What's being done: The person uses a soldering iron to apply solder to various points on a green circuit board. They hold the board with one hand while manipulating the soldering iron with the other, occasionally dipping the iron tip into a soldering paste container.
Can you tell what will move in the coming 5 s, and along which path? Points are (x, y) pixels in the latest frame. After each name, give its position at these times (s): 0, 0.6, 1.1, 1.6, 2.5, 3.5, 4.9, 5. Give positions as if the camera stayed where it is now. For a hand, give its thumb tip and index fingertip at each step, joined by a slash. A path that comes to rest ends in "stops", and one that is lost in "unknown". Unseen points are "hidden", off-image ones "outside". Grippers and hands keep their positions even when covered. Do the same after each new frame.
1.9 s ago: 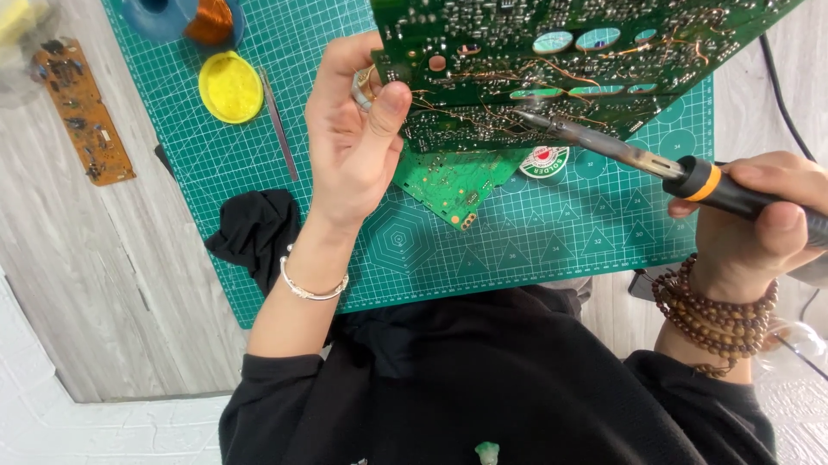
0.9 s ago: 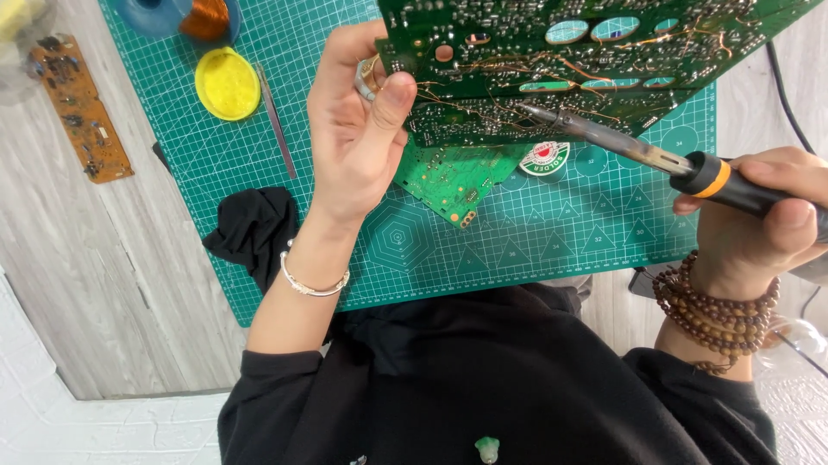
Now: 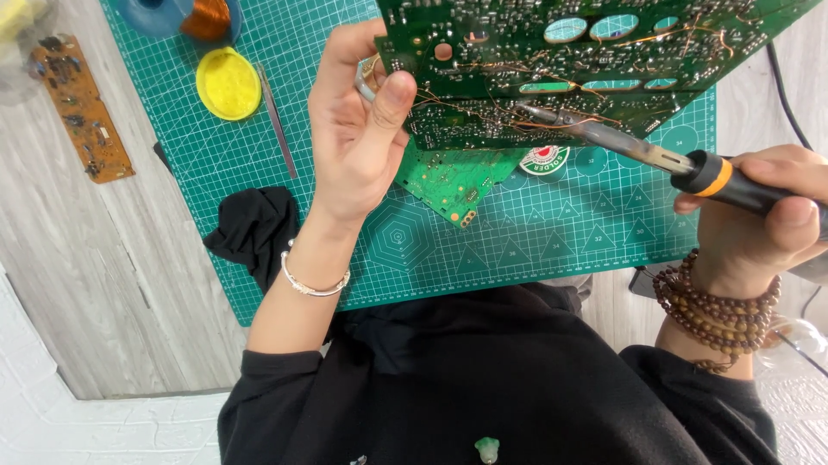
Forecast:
large dark green circuit board with copper wires: (563, 52) (580, 67) (579, 53) (539, 42) (519, 39) (525, 43) (428, 37) (428, 37)
soldering iron with black and orange handle: (704, 173) (698, 172) (706, 165) (713, 167) (712, 153) (724, 156) (649, 168) (651, 170)
left hand: (403, 81)/(407, 41) (427, 92)/(422, 60) (429, 87)/(423, 53) (397, 66)/(396, 27) (384, 58)/(377, 25) (381, 62)/(378, 19) (307, 54)/(267, 4) (307, 52)/(268, 2)
right hand: (795, 203)/(747, 168) (786, 198)/(740, 170) (798, 195)/(751, 162) (810, 198)/(756, 165) (805, 190)/(754, 151) (822, 181)/(770, 150) (697, 182)/(679, 156) (698, 183)/(681, 158)

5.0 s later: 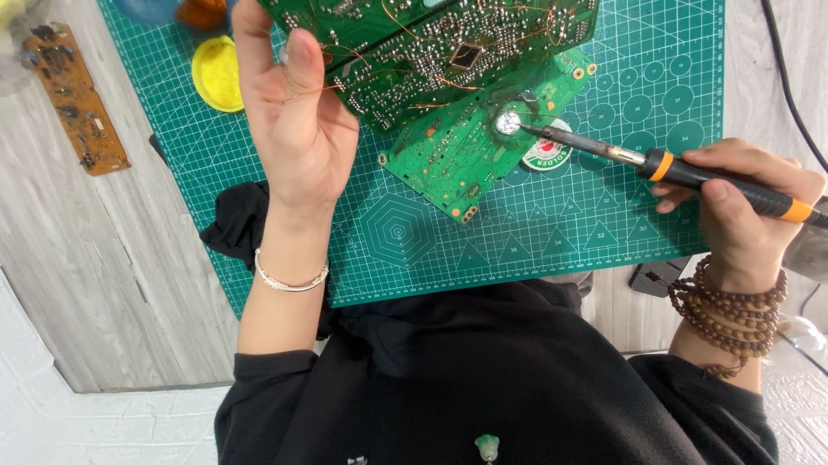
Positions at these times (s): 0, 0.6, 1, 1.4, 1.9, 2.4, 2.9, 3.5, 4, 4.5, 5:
large dark green circuit board with copper wires: (433, 26) (437, 28) (435, 28) (435, 30) (437, 29) (436, 29) (434, 26) (482, 14) (509, 24) (517, 30) (511, 35)
soldering iron with black and orange handle: (657, 165) (655, 163) (656, 156) (659, 144) (668, 132) (667, 126) (678, 124) (718, 138) (694, 129) (716, 124) (702, 151)
left hand: (308, 41)/outside (310, 41)/outside (307, 41)/outside (309, 42)/outside (307, 46)/outside (307, 47)/outside (307, 48)/(275, 0) (346, 50)/(338, 3) (366, 59)/(363, 15) (373, 68)/(369, 24) (372, 69)/(360, 25)
right hand: (706, 179)/(688, 153) (699, 180)/(686, 153) (710, 164)/(686, 144) (722, 131)/(685, 134) (737, 109)/(691, 122) (724, 108)/(697, 124) (753, 96)/(714, 132) (820, 145)/(753, 125) (776, 148)/(735, 116) (808, 154)/(762, 118) (797, 161)/(742, 141)

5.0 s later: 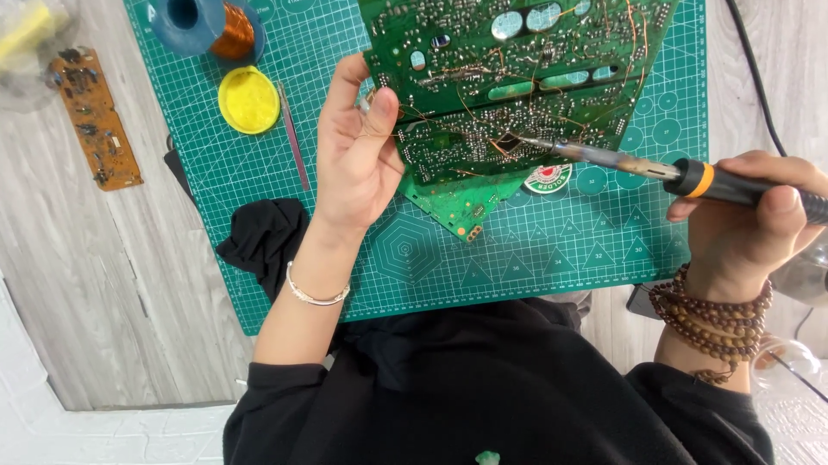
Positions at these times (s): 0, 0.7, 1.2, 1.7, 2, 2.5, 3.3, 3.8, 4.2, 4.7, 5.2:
large dark green circuit board with copper wires: (515, 71) (517, 75) (516, 78) (518, 77) (517, 78) (515, 76) (525, 83) (527, 86) (528, 86) (514, 76) (496, 68)
soldering iron with black and orange handle: (690, 177) (682, 170) (683, 169) (685, 170) (684, 171) (678, 177) (681, 178) (687, 179) (676, 183) (702, 184) (674, 187)
left hand: (389, 98)/(380, 59) (388, 96)/(377, 62) (389, 98)/(380, 61) (391, 97)/(383, 58) (390, 99)/(382, 60) (389, 99)/(386, 60) (394, 108)/(397, 68) (393, 111)/(398, 72) (395, 108)/(395, 70) (385, 95)/(386, 56) (376, 88)/(367, 51)
right hand: (775, 187)/(725, 168) (762, 188)/(721, 164) (759, 186)/(719, 161) (762, 184)/(722, 164) (760, 188)/(721, 164) (753, 192)/(715, 169) (753, 193)/(715, 171) (763, 192)/(725, 171) (752, 194)/(713, 173) (781, 198)/(737, 173) (778, 205)/(711, 177)

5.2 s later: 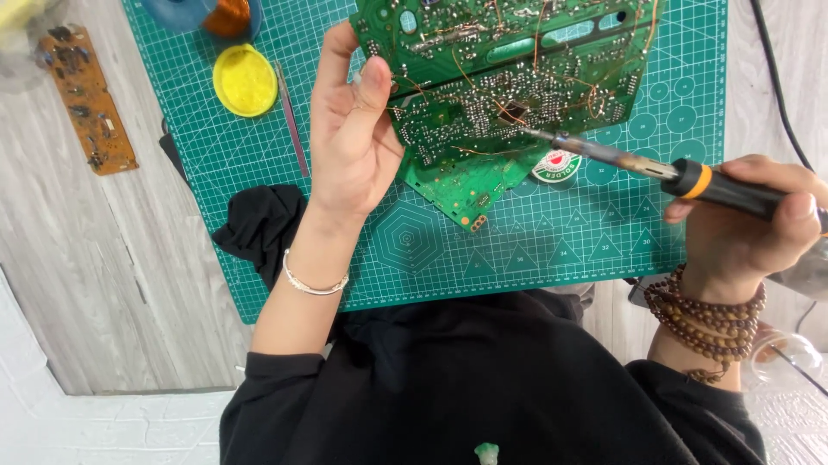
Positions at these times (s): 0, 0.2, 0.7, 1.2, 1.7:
soldering iron with black and orange handle: (687, 178) (705, 176) (691, 182) (680, 184) (680, 189)
right hand: (797, 198)/(726, 168) (808, 200)/(746, 169) (780, 195)/(722, 176) (766, 192)/(711, 177) (764, 196)/(709, 182)

